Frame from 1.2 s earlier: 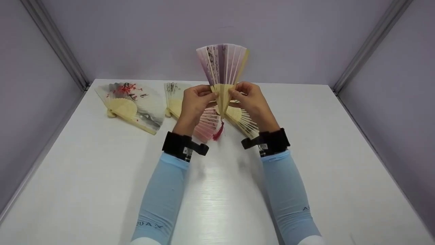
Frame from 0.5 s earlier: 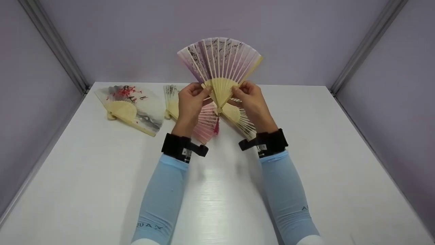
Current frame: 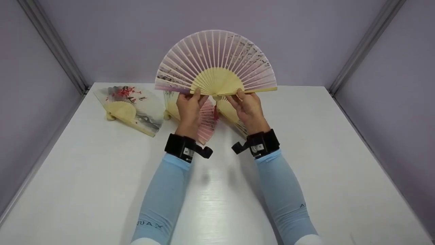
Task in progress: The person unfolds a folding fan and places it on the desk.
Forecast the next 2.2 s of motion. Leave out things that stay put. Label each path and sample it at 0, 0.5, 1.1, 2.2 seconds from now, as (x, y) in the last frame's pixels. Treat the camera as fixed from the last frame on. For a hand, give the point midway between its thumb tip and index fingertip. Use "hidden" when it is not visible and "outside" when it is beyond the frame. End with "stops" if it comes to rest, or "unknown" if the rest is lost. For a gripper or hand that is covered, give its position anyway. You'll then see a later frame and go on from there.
purple folding fan with red tassel: (215, 65) (219, 68) (216, 64) (238, 79)
left hand: (198, 86) (205, 87) (202, 87) (223, 94)
right hand: (239, 85) (241, 85) (238, 86) (243, 101)

